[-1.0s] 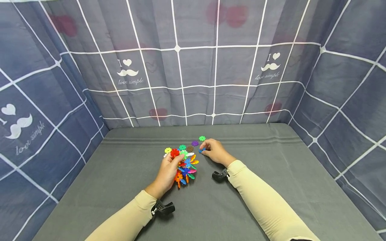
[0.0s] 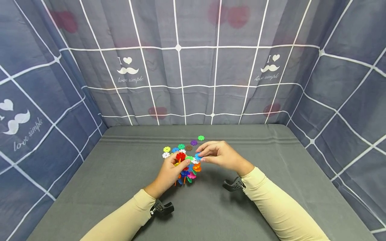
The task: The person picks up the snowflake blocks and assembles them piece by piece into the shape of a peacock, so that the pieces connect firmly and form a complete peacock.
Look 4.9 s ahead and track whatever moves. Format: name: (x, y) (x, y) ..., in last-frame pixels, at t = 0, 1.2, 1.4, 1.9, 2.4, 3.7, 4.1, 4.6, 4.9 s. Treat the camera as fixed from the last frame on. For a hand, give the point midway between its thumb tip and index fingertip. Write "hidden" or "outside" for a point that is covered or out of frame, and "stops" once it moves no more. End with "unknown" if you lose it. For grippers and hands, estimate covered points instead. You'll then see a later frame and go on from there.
blue snowflake block: (198, 157) (197, 158) (195, 156) (198, 157) (197, 157) (195, 159) (195, 161) (194, 163) (194, 165)
light green snowflake block: (201, 138) (201, 138) (201, 138) (201, 138) (198, 143) (196, 155) stops
left hand: (188, 162) (191, 162) (189, 160) (191, 162) (190, 161) (188, 161) (190, 162) (188, 158) (183, 153)
right hand: (198, 160) (196, 160) (202, 148) (207, 138) (198, 143) (197, 157) (195, 161) (192, 157) (197, 140)

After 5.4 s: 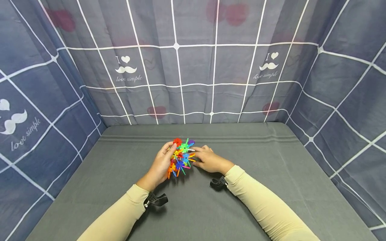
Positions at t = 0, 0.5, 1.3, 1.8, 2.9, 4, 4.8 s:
multicolored snowflake block peacock tail assembly: (182, 159) (179, 158) (188, 164) (187, 164) (178, 156) (189, 164) (192, 165)
blue snowflake block: (186, 157) (183, 156) (199, 158) (197, 159) (181, 155) hidden hidden
light green snowflake block: (185, 148) (181, 145) (194, 157) (191, 158) (179, 145) (195, 155) (196, 161)
pale yellow snowflake block: hidden (189, 176) (193, 148) (191, 151) (178, 139) (195, 151) hidden
purple snowflake block: (191, 142) (191, 142) (191, 142) (191, 142) (191, 142) (203, 143) (197, 154)
left hand: (175, 144) (172, 145) (184, 155) (183, 155) (170, 144) (186, 154) (191, 159)
right hand: (190, 162) (189, 177) (194, 150) (191, 154) (190, 152) (201, 145) (196, 156)

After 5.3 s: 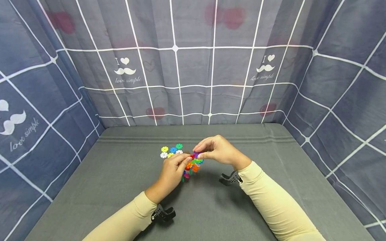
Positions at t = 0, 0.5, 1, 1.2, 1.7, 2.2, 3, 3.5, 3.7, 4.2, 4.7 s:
multicolored snowflake block peacock tail assembly: (191, 167) (193, 166) (196, 163) (205, 162) (228, 161) (230, 160) (229, 158) stops
blue snowflake block: hidden hidden (201, 160) (209, 159) (233, 158) (233, 156) (232, 155) (232, 155) (232, 156) hidden hidden
light green snowflake block: (197, 161) (198, 156) (198, 151) (205, 149) (228, 149) (229, 149) (228, 149) (228, 150) (228, 149) hidden hidden
pale yellow snowflake block: hidden hidden (195, 143) (202, 142) (225, 142) (226, 143) (225, 144) (225, 144) (224, 145) hidden hidden
purple snowflake block: (196, 155) (195, 146) (190, 142) (198, 141) (221, 140) (222, 141) (220, 143) (220, 143) (220, 144) hidden hidden
left hand: (191, 160) (189, 154) (189, 149) (197, 148) (223, 150) (224, 153) (223, 153) (213, 154) (199, 154) (171, 156) (168, 164)
right hand: (195, 157) (194, 145) (212, 163) (216, 163) (238, 161) (238, 157) (237, 155) (238, 155) (240, 154) (238, 146) (179, 170)

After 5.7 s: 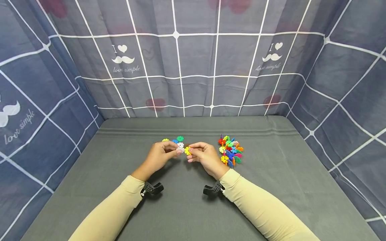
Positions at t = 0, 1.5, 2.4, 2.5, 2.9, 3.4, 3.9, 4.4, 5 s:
golden yellow snowflake block: (188, 151) (192, 149) (190, 146) (190, 146) (189, 148) (187, 149) (189, 156) (195, 149) (194, 151)
white snowflake block: (180, 150) (192, 141) (196, 141) (196, 141) (195, 143) (194, 145) hidden hidden hidden
white snowflake block: hidden (176, 154) (183, 147) (183, 147) (183, 149) (182, 147) (186, 150) (192, 142) (192, 144)
left hand: (178, 152) (175, 154) (181, 149) (182, 149) (182, 150) (180, 149) (183, 150) (186, 155) (184, 155)
right hand: (186, 149) (191, 148) (190, 148) (190, 149) (189, 151) (187, 148) (188, 154) (194, 146) (193, 148)

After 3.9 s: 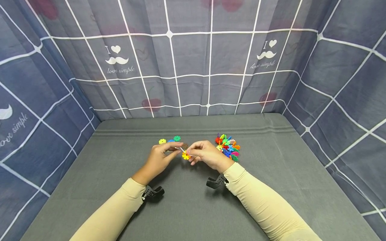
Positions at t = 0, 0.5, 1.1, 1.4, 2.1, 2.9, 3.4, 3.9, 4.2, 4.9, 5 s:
golden yellow snowflake block: (186, 155) (191, 148) (191, 151) (191, 149) (190, 150) (189, 152) (184, 150) (175, 148) (170, 147) (173, 152) (175, 154)
white snowflake block: (182, 149) (188, 142) (188, 144) (188, 141) (186, 144) (185, 145) (188, 154) (176, 142) (168, 139) (174, 145) (176, 147)
brown snowflake block: hidden hidden (182, 153) (184, 151) (183, 153) hidden hidden hidden hidden (172, 157) (175, 159)
white snowflake block: (177, 146) (177, 146) (177, 146) (177, 146) (177, 146) (177, 146) (177, 146) (177, 146) (176, 150) (188, 162) (186, 165)
left hand: (179, 150) (182, 154) (181, 155) (182, 153) (183, 155) (183, 154) (181, 152) (173, 145) (166, 140) (173, 146) (175, 148)
right hand: (185, 154) (190, 145) (189, 148) (190, 146) (188, 147) (186, 147) (186, 147) (183, 147) (171, 151) (183, 165) (183, 167)

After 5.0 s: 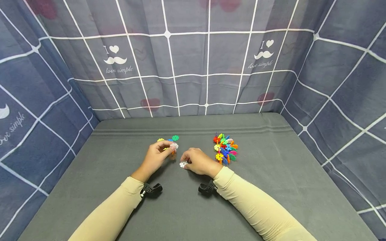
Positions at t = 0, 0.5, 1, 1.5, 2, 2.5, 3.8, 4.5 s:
multicolored snowflake block peacock tail assembly: (225, 148) (225, 148) (225, 148) (225, 148) (225, 148) (225, 148) (216, 150) (211, 149)
golden yellow snowflake block: (173, 153) (177, 154) (179, 154) (180, 156) (180, 155) (185, 157) (197, 151) (197, 150)
white snowflake block: (174, 146) (177, 148) (178, 148) (178, 151) (178, 148) (184, 151) (197, 145) (197, 144)
brown snowflake block: (173, 158) (176, 159) (178, 159) (179, 159) (180, 159) (185, 161) (197, 154) (197, 154)
white snowflake block: (183, 164) (185, 147) (184, 149) (184, 151) (185, 148) (190, 151) (203, 145) (202, 145)
left hand: (173, 147) (176, 150) (177, 151) (178, 153) (179, 152) (183, 155) (198, 146) (197, 146)
right hand: (181, 166) (182, 148) (182, 148) (181, 151) (198, 136) (241, 148) (221, 145) (213, 141)

